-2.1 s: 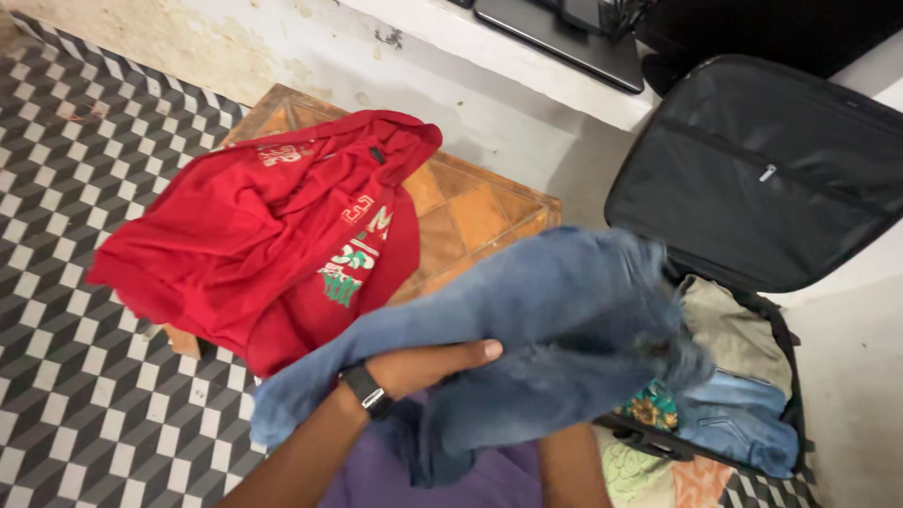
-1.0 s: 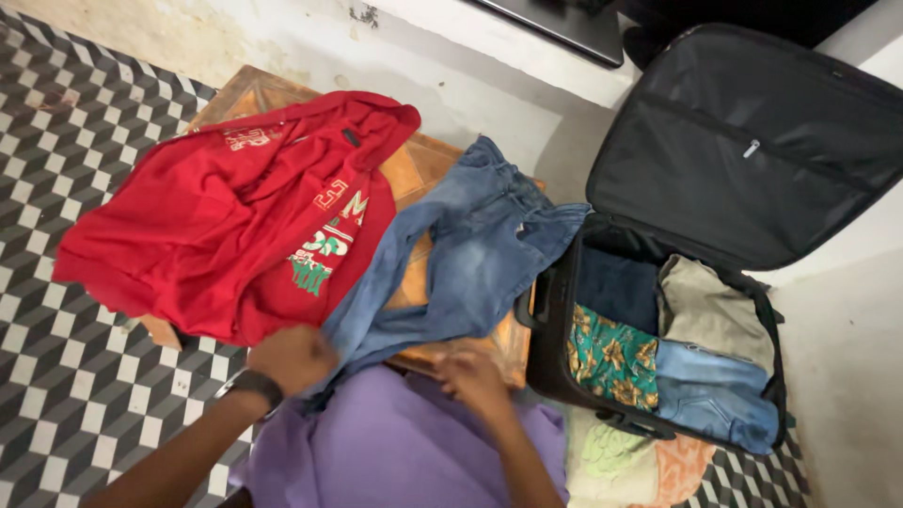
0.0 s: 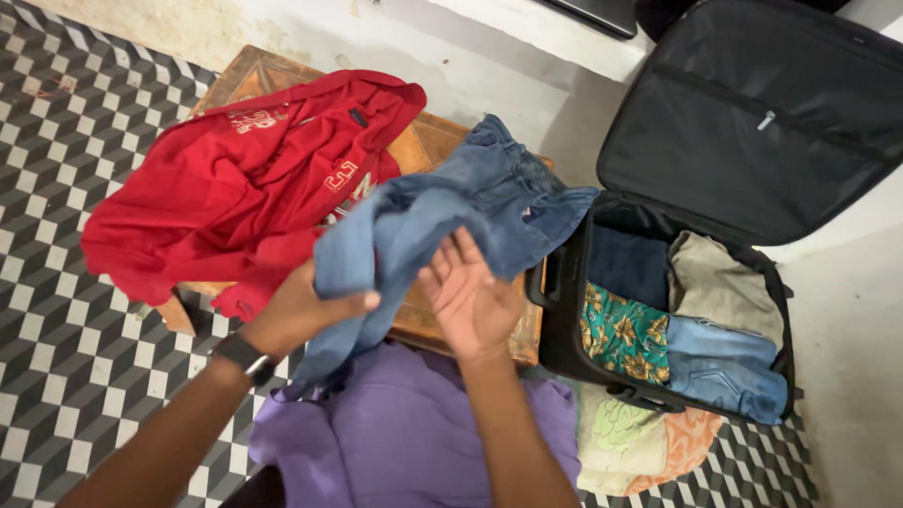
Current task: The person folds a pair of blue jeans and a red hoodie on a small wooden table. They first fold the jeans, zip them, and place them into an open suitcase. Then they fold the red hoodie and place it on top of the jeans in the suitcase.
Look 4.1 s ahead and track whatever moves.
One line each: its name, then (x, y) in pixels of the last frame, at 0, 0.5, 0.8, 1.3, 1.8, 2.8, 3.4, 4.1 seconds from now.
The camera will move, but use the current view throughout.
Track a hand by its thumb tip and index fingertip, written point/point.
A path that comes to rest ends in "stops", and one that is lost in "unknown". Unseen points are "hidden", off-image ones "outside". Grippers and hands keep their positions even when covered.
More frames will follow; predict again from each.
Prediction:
blue jeans: (444, 226) (467, 223) (483, 230) (501, 327) (452, 335) (491, 378) (475, 408) (469, 328)
left hand: (367, 302)/(363, 272) (448, 295)/(449, 253) (463, 167)/(476, 164) (492, 358)/(518, 368) (421, 484)/(438, 457) outside/(430, 500) (438, 445)/(458, 453) outside/(440, 504)
right hand: (489, 280)/(459, 231) (496, 258)/(483, 246) (433, 298)/(436, 277) (530, 401)/(512, 365) (511, 497)/(503, 498) outside outside (513, 260)/(512, 248)

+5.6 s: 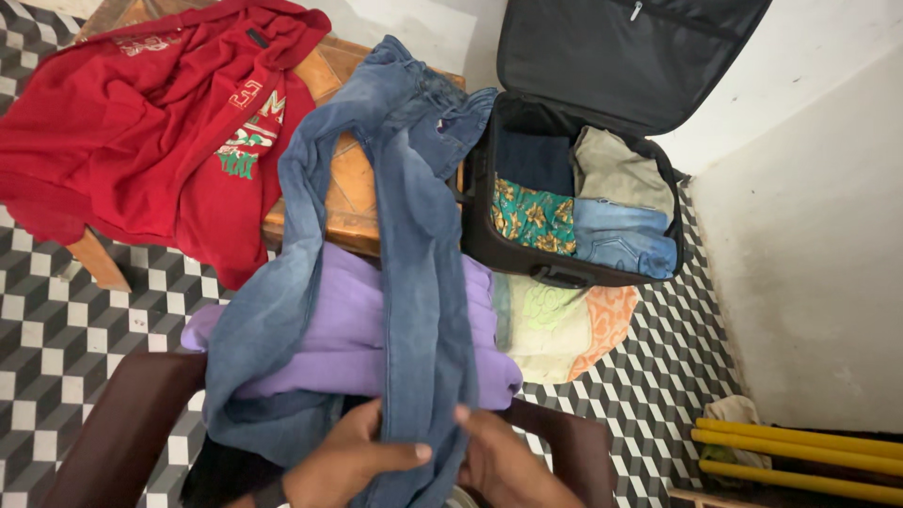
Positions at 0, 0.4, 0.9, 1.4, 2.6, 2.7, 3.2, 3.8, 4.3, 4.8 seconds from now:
blue jeans: (416, 254) (417, 264) (445, 246) (385, 252) (367, 243) (370, 243) (360, 256) (358, 255) (374, 247) (385, 187)
left hand: (424, 447)/(434, 402) (436, 407)/(439, 332) outside/(473, 390) (382, 507)/(389, 444) (286, 336)/(316, 341) (298, 340)/(334, 355) (236, 306)/(265, 302) (254, 350)/(253, 285) (270, 333)/(270, 328) (313, 190)/(318, 197)
right hand: (458, 421)/(428, 410) (502, 433)/(483, 379) (529, 471)/(550, 368) (506, 476)/(496, 430) (362, 279)/(329, 268) (356, 285)/(330, 277) (390, 294)/(372, 298) (364, 351)/(354, 336) (372, 349)/(384, 363) (361, 212)/(358, 192)

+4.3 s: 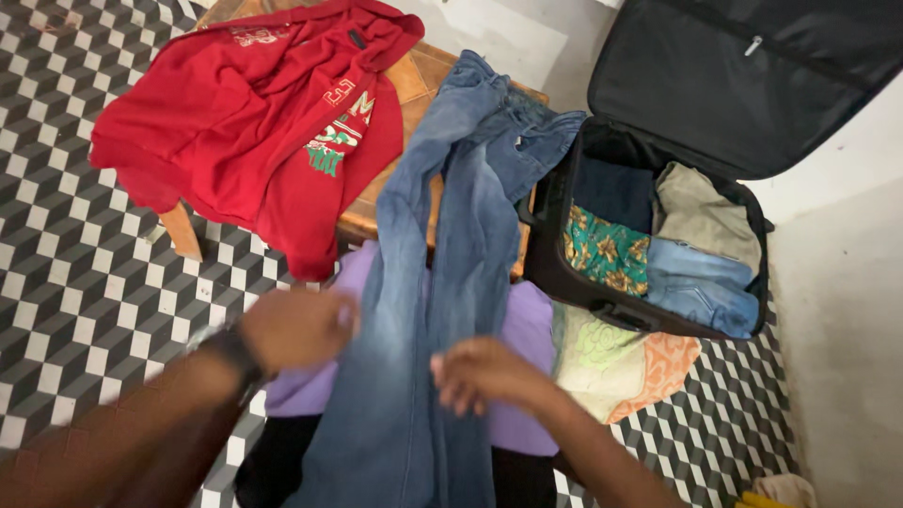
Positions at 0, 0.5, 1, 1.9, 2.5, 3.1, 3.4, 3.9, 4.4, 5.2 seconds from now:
blue jeans: (451, 261) (460, 196) (459, 190) (432, 209) (453, 182) (437, 156) (437, 154) (436, 161) (438, 161) (422, 127)
left hand: (344, 331)/(344, 325) (391, 190)/(394, 198) (418, 198)/(422, 198) (345, 202)/(347, 194) (412, 124)/(393, 114) (388, 72)/(378, 64) (379, 123)/(351, 74) (387, 229)/(392, 188) (373, 249)/(374, 232) (447, 154)/(454, 139)
right hand: (436, 363)/(443, 377) (433, 218)/(433, 198) (431, 207)/(427, 207) (416, 242)/(422, 249) (519, 188)/(540, 181) (537, 149)/(549, 146) (512, 151)/(532, 136) (439, 254)/(457, 224) (528, 259)/(521, 252) (475, 176)/(479, 170)

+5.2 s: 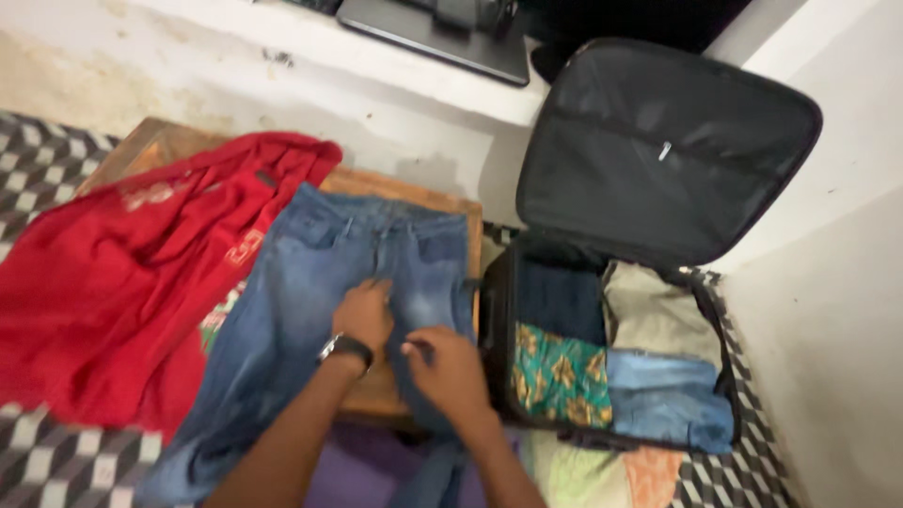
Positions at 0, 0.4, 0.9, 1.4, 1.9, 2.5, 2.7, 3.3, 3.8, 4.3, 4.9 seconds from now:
blue jeans: (346, 289) (376, 283) (355, 287) (349, 295) (354, 314) (353, 322) stops
left hand: (382, 304)/(388, 284) (370, 304)/(367, 284) (370, 305)/(377, 295) (369, 302)/(372, 300) (369, 304)/(373, 301) (373, 304)/(375, 301) (372, 304)/(375, 298) (372, 307)/(377, 297) (371, 306)/(377, 299) (372, 313)/(366, 304) (364, 306)/(368, 303)
right hand: (407, 347)/(412, 336) (386, 303)/(383, 292) (379, 303)/(383, 298) (376, 302)/(383, 300) (381, 306)/(384, 301) (376, 300)/(387, 306) (387, 303)/(388, 308) (393, 304)/(388, 309) (395, 305)/(391, 309) (382, 304)/(381, 311) (384, 304)/(381, 311)

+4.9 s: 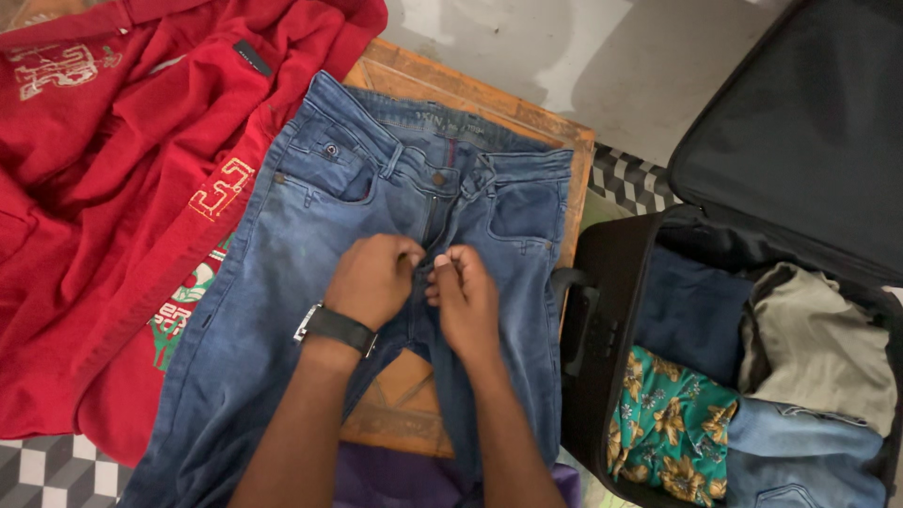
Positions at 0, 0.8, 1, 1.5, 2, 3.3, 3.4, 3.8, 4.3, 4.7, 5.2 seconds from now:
right hand: (441, 258)/(435, 266) (437, 260)/(436, 267) (438, 260)/(435, 267) (436, 260)/(435, 269) (437, 260)/(434, 268) (438, 260)/(437, 268) (439, 261)/(437, 268) (435, 261)/(440, 266) (437, 264)/(440, 263) (432, 265)/(438, 266) (412, 282)/(442, 261)

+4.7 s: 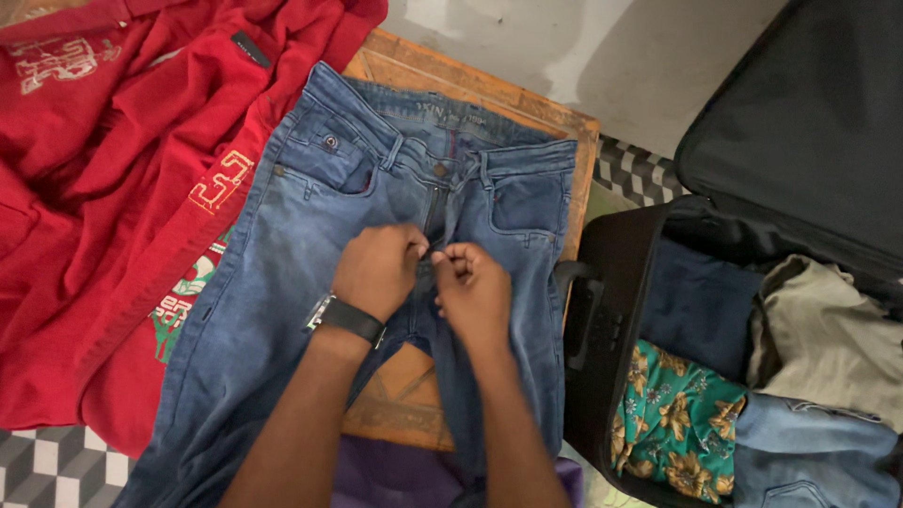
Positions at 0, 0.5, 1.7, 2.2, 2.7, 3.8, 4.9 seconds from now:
left hand: (419, 245)/(420, 242) (424, 242)/(422, 240) (433, 242)/(433, 238) (438, 237)/(434, 234) (424, 215)/(423, 212) (449, 237)/(443, 234) (433, 240)/(402, 234)
right hand: (432, 257)/(438, 258) (411, 273)/(442, 253) (431, 263)/(440, 285) (437, 262)/(435, 282) (421, 280)/(436, 300) (478, 240)/(475, 233) (465, 249)/(486, 242)

